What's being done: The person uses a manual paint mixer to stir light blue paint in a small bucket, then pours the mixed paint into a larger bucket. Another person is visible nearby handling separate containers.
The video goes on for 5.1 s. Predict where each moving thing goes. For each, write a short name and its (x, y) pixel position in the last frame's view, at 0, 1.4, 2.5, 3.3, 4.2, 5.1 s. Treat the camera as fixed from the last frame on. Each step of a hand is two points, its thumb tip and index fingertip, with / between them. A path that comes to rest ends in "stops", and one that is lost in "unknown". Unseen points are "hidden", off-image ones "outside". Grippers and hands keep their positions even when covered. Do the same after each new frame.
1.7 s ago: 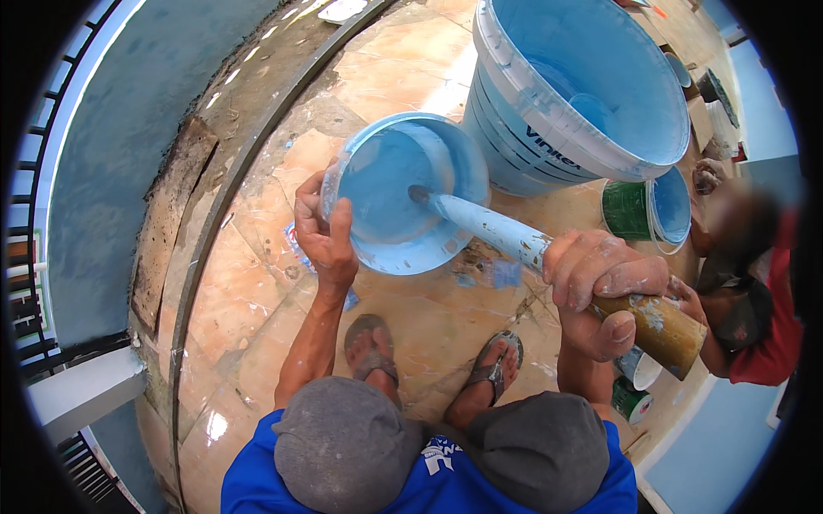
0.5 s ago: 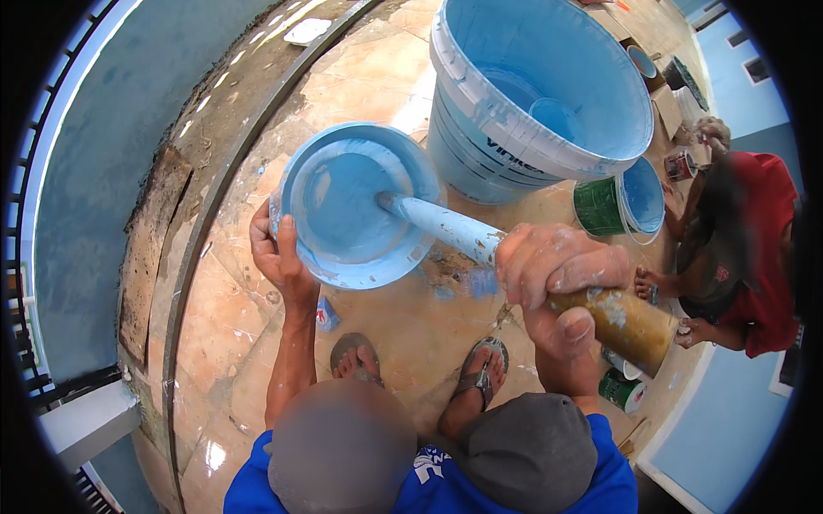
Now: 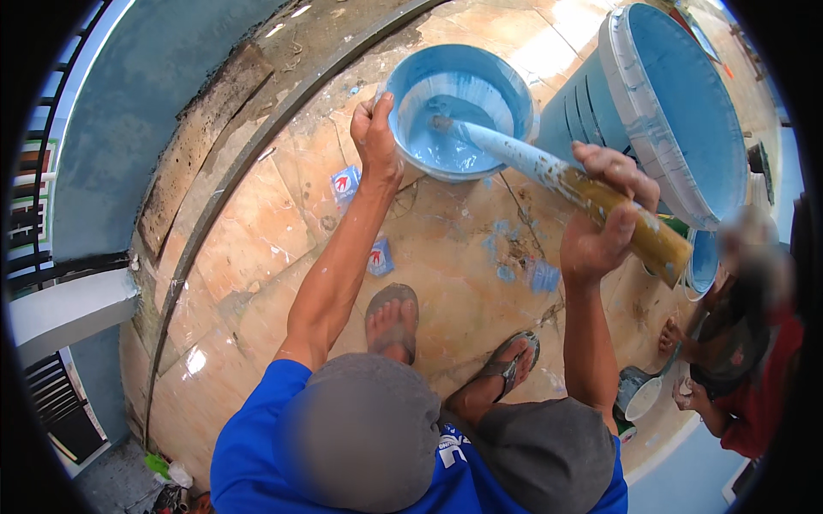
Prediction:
bamboo stirring stick: (566, 182) (562, 186) (562, 186) (562, 186) (562, 186) (548, 199)
strip of blue sachets: (359, 212) (430, 245) (648, 318) (632, 298) stops
left hand: (387, 93)/(386, 100) (351, 245)/(347, 240) (397, 253)/(396, 247) (423, 336)/(422, 313) (422, 326)/(421, 300) (389, 83)/(397, 83)
right hand: (626, 216)/(621, 171) (476, 285)/(477, 274) (672, 356)/(669, 355) (581, 270)/(607, 226) (490, 303)/(525, 264) (498, 192)/(523, 161)

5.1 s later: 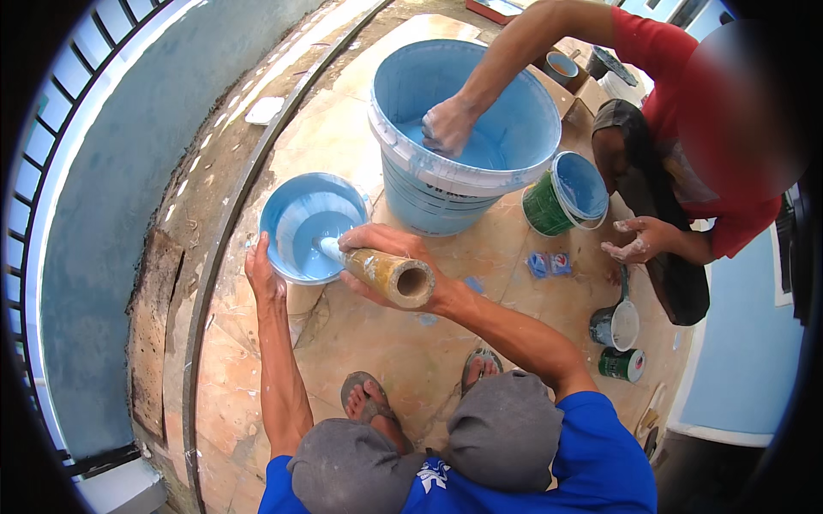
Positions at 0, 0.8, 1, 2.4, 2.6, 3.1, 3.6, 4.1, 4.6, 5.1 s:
small light blue paint bucket: (315, 229) (277, 95) (295, 67) (424, 30) (439, 33) (453, 29) (469, 34) (493, 37) (498, 39) (470, 34)
bamboo stirring stick: (373, 266) outside outside (578, 116) (585, 126) (611, 155) (620, 173) (619, 179) (622, 185) (617, 190)
left hand: (266, 233)/(272, 228) (182, 82)/(199, 79) (210, 41)/(212, 46) outside outside (377, 2)/(351, 22) (386, 18)/(360, 36) (415, 46)/(403, 43) (423, 61)/(419, 50) (399, 51)/(389, 54)
right hand: (349, 279)/(349, 252) (406, 20)/outside (427, 9)/outside (517, 107)/(532, 76) (526, 118)/(542, 88) (568, 149)/(588, 124) (581, 165)/(604, 147) (581, 177)/(608, 158) (591, 194)/(621, 175) (594, 211)/(623, 190)

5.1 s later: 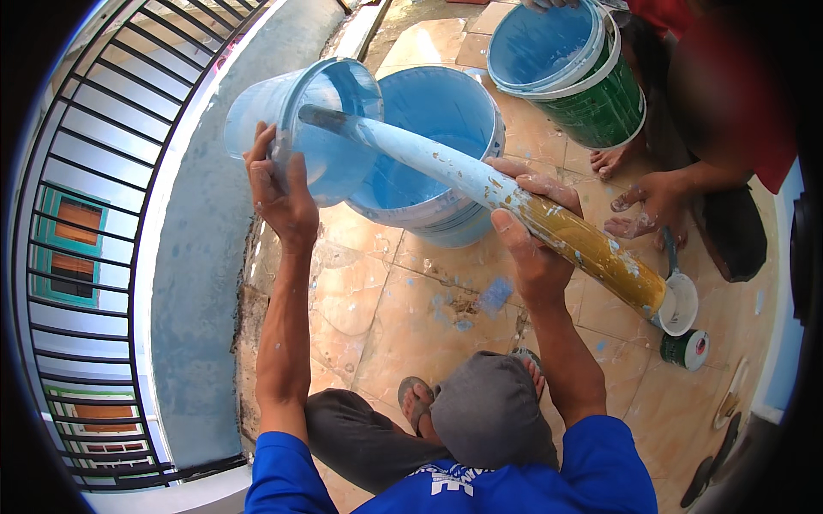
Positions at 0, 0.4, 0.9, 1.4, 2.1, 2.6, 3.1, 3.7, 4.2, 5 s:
small light blue paint bucket: (306, 131) (298, 130) (296, 133) (297, 138) (263, 156) (295, 275) (336, 297) stops
bamboo stirring stick: (495, 190) (476, 194) (439, 199) (437, 190) (366, 237) (378, 286) (408, 293) (415, 313) (415, 320) (409, 294)
left hand: (294, 154)/(287, 164) (264, 153)/(261, 168) (262, 151)/(261, 154) (274, 151)/(266, 149) (230, 172)/(228, 175) (271, 279)/(266, 271) (320, 299)/(318, 303) (329, 288)/(325, 287) (324, 289)/(321, 284) (324, 293)/(323, 297)
right hand: (491, 218)/(521, 180) (482, 231)/(517, 193) (438, 227)/(456, 196) (458, 214)/(470, 184) (411, 256)/(384, 225) (427, 310)/(397, 281) (455, 316)/(426, 295) (458, 333)/(430, 308) (471, 348)/(440, 319) (459, 315)/(433, 294)

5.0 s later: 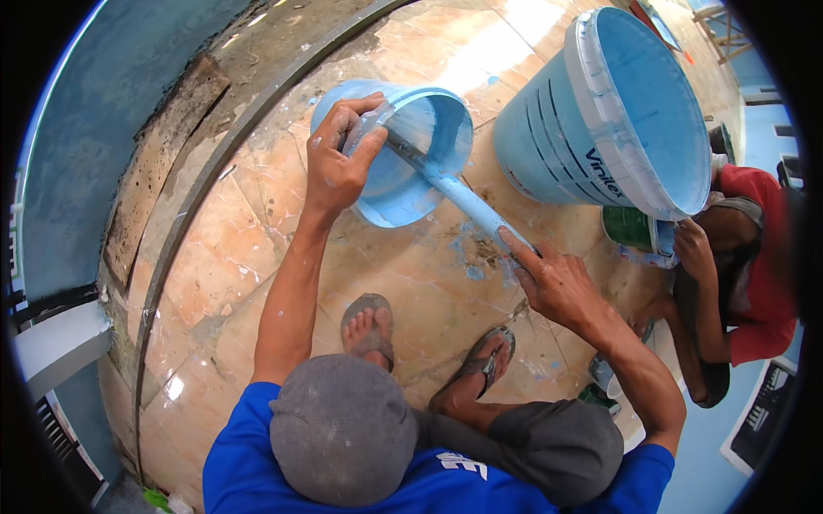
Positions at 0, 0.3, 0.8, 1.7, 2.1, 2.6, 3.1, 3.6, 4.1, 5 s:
bamboo stirring stick: (473, 209) (462, 240) (480, 205) (455, 262) (498, 239) (477, 262) (475, 261) (458, 250) (440, 260) (491, 282)
left hand: (382, 130)/(371, 134) (387, 124)/(381, 118) (406, 113)/(404, 96) (387, 116)/(380, 115) (389, 114)/(376, 121) (401, 117)/(397, 109) (391, 119)/(381, 123) (371, 128)/(368, 124) (365, 128)/(358, 129) (390, 122)/(380, 125)
right hand: (522, 279)/(506, 234) (507, 298)/(493, 251) (520, 284)/(505, 237) (494, 322)/(484, 269) (548, 335)/(538, 286) (536, 341)/(525, 295) (524, 332)/(516, 283) (494, 316)/(484, 268) (480, 311)/(468, 259) (555, 363)/(547, 323)

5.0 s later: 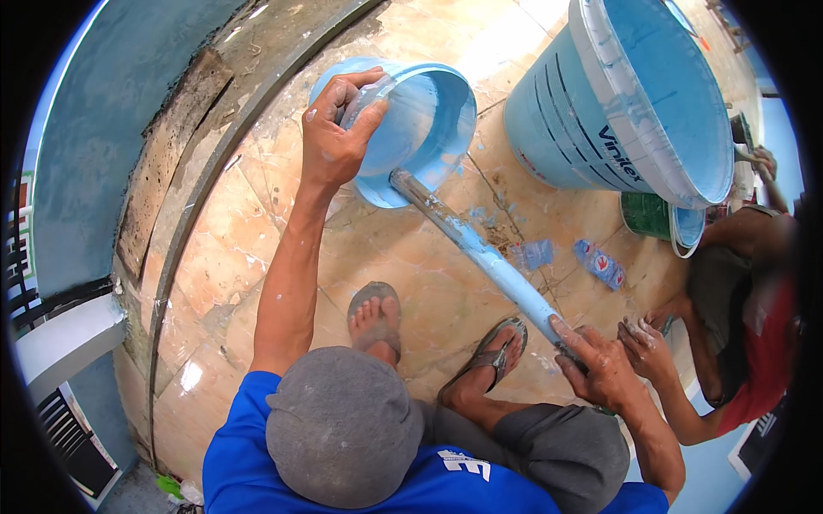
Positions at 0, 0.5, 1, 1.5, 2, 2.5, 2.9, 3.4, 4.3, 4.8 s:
small light blue paint bucket: (400, 131) (400, 131) (396, 129) (398, 129) (396, 131) (394, 131) (394, 131) (394, 120) (385, 119) (379, 115)
bamboo stirring stick: (499, 271) (484, 266) (476, 256) (503, 270) (516, 261) (515, 252) (474, 261) (463, 176) (451, 179) (433, 190)
left hand: (384, 104)/(374, 108) (388, 109)/(372, 116) (383, 109)/(366, 118) (387, 112)/(367, 119) (384, 111)/(367, 119) (378, 112)/(362, 119) (373, 109)/(359, 116) (353, 83)/(349, 91) (336, 80)/(330, 92) (323, 72)/(320, 81)
right hand: (566, 360)/(557, 316) (555, 347)/(545, 301) (545, 343)/(533, 296) (574, 363)/(566, 317) (574, 365)/(567, 322) (566, 355)/(559, 311) (547, 347)/(535, 301) (500, 255)/(489, 200) (488, 251)/(473, 191) (474, 252)/(455, 195)

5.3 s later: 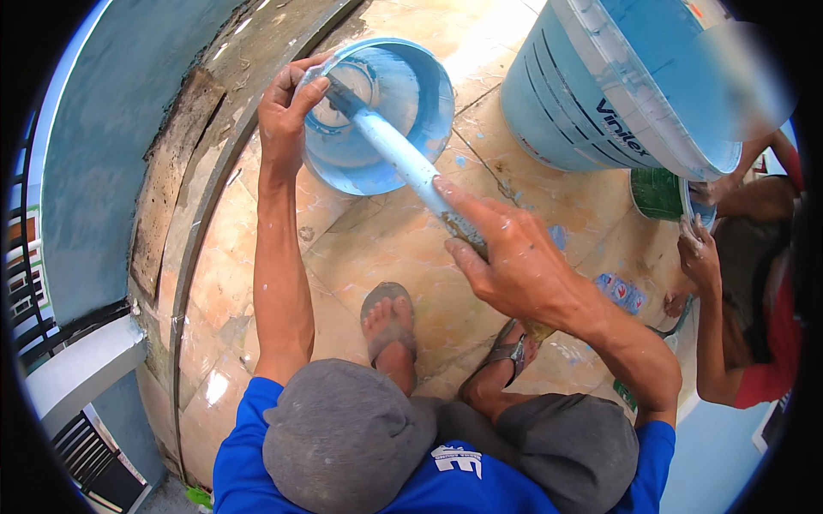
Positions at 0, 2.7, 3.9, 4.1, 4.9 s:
small light blue paint bucket: (375, 116) (385, 123) (397, 115) stops
bamboo stirring stick: (426, 184) (464, 187) (480, 180) (458, 206) (471, 205)
left hand: (317, 80)/(317, 88) (338, 106)/(343, 97) (385, 77)/(385, 63) (390, 72)/(387, 65) (401, 88)/(385, 92)
right hand: (466, 245)/(445, 183) (506, 260)/(495, 204) (526, 260)/(514, 208) (518, 276)/(503, 226) (511, 283)/(503, 232)

